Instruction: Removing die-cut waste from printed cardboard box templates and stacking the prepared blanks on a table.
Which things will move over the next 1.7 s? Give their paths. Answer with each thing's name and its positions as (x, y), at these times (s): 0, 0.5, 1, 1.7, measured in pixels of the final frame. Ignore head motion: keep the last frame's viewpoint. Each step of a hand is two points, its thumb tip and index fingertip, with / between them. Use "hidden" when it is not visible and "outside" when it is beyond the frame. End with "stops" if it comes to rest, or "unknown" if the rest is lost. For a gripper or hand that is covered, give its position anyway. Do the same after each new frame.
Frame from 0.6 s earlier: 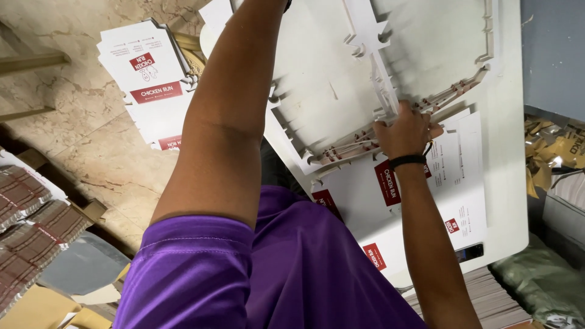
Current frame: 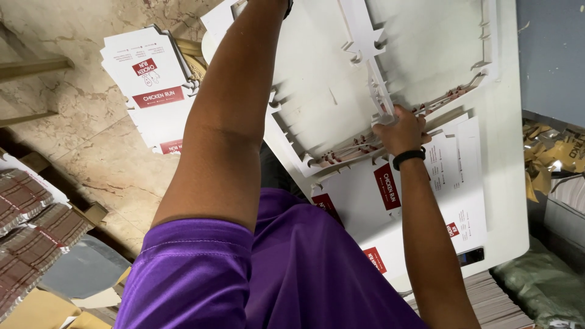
right hand: (375, 128)/(385, 109) (374, 127)/(389, 111) (377, 127)/(396, 110) (381, 128)/(397, 112)

